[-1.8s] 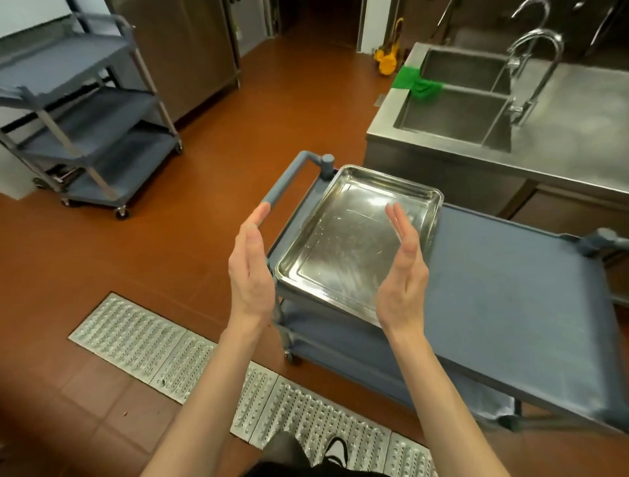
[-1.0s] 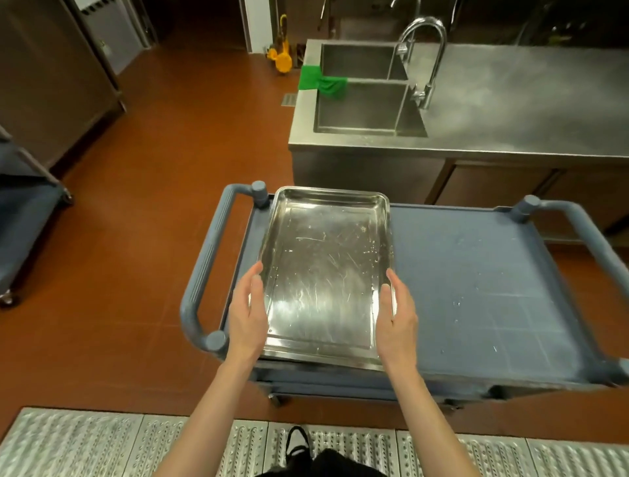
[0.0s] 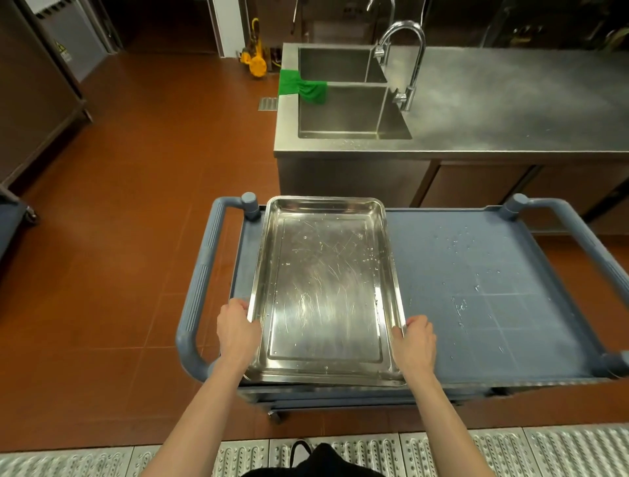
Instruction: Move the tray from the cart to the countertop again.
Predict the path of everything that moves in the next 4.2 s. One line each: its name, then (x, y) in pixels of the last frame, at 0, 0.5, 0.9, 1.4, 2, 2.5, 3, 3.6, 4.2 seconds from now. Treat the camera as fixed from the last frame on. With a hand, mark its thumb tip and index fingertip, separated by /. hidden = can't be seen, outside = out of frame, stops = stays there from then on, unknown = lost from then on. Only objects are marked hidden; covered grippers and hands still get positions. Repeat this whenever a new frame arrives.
stainless steel tray: (324, 283) (326, 282) (344, 265) (431, 285) outside outside outside outside hidden
left hand: (251, 326)/(250, 311) (256, 318)/(249, 306) (269, 292)/(262, 283) (344, 288)/(341, 279) (492, 354)/(491, 345) outside outside outside unknown
right hand: (397, 329)/(407, 326) (402, 320)/(405, 335) (422, 314)/(420, 331) (519, 364)/(517, 379) outside outside outside unknown

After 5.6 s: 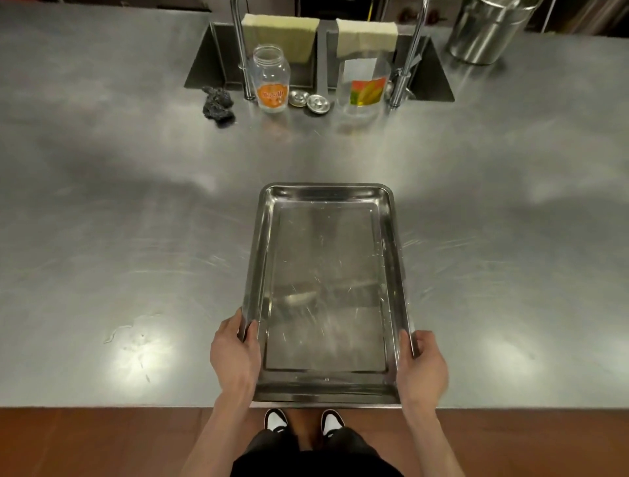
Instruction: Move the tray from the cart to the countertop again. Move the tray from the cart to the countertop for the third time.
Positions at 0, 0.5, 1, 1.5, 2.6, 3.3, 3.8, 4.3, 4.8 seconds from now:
left hand: (250, 322)/(245, 311) (255, 326)/(252, 314) (255, 320)/(245, 311) (208, 297)/(205, 272) unknown
right hand: (407, 333)/(410, 344) (403, 340)/(408, 337) (405, 335)/(410, 333) (434, 270)/(422, 242) unknown

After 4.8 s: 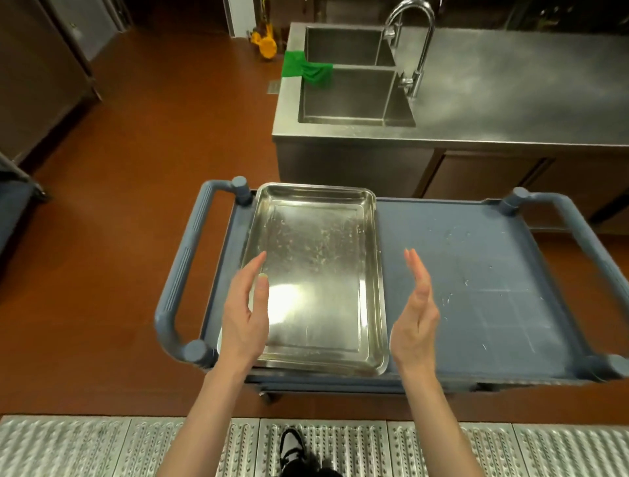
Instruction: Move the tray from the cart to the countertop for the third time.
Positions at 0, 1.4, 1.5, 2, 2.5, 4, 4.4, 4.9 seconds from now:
stainless steel tray: (313, 272) (310, 272) (310, 271) (310, 270) (386, 268) outside hidden hidden
left hand: (262, 275)/(264, 253) (232, 309)/(224, 300) (232, 309)/(223, 300) (232, 283)/(227, 290) (295, 270)/(295, 273) outside outside unknown
right hand: (424, 279)/(411, 252) (376, 325)/(384, 321) (379, 323)/(386, 320) (389, 303)/(388, 321) (478, 340)/(462, 368) unknown

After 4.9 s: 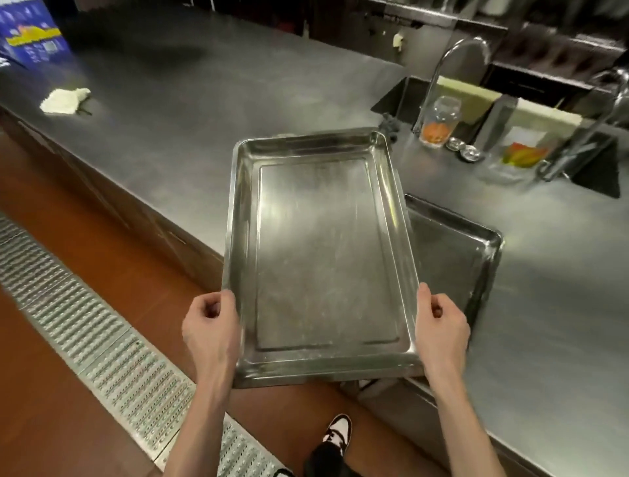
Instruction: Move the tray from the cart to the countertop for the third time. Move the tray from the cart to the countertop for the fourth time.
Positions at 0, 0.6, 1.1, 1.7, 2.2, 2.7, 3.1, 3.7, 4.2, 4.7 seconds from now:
stainless steel tray: (319, 252) (408, 250) (425, 260) (420, 275) (420, 276) (419, 278) (426, 280) stops
left hand: (226, 292)/(229, 295) (322, 276)/(322, 273) (346, 268)/(345, 260) (352, 273)/(356, 259) (353, 274)/(352, 260) (352, 273)/(351, 266) (359, 238)/(358, 230) (288, 218)/(290, 196) (38, 428)/(3, 388) unknown
right hand: (425, 285)/(424, 320) (475, 316)/(486, 341) (479, 331)/(479, 352) (469, 349)/(475, 344) (465, 349)/(474, 346) (463, 347)/(472, 348) (516, 303)/(499, 295) (478, 217)/(446, 197) (283, 255)/(241, 228) outside

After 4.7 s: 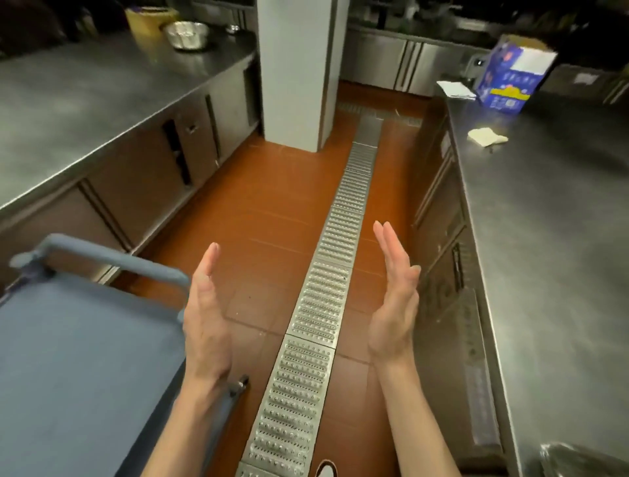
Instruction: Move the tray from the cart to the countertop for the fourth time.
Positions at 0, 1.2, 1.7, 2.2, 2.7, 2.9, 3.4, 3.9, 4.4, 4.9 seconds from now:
stainless steel tray: hidden outside outside outside outside outside outside (130, 352) (316, 286) (445, 281)
left hand: (199, 278)/(211, 243) outside unknown
right hand: (400, 260)/(383, 226) outside outside outside outside outside (63, 446)/(73, 456) (256, 339)/(251, 349) (415, 307)/(407, 312) (539, 353)/(527, 357)

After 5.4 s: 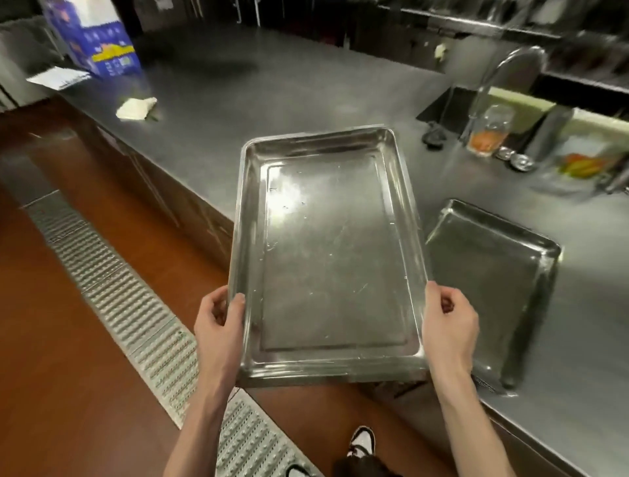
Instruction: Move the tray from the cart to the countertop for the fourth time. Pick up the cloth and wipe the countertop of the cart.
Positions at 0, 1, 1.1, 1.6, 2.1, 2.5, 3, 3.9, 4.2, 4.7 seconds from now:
stainless steel tray: (328, 252) (509, 252) (505, 254) (490, 265) (490, 268) (490, 268) (497, 262) (497, 262) (497, 262) hidden
left hand: (238, 294)/(233, 285) (404, 266)/(411, 243) (403, 267)/(409, 245) (396, 275)/(402, 258) (397, 279)/(401, 262) (397, 280)/(402, 262) (409, 259)/(401, 244) (345, 109)/(344, 92) (219, 81)/(219, 58) (3, 68)/outside
right hand: (433, 282)/(424, 291) (562, 338)/(565, 343) (555, 339)/(559, 345) (534, 348)/(542, 354) (530, 354)/(537, 354) (525, 354)/(535, 355) (539, 342)/(545, 346) (539, 102)/(500, 82) (409, 50)/(369, 35) (193, 19)/(161, 7)

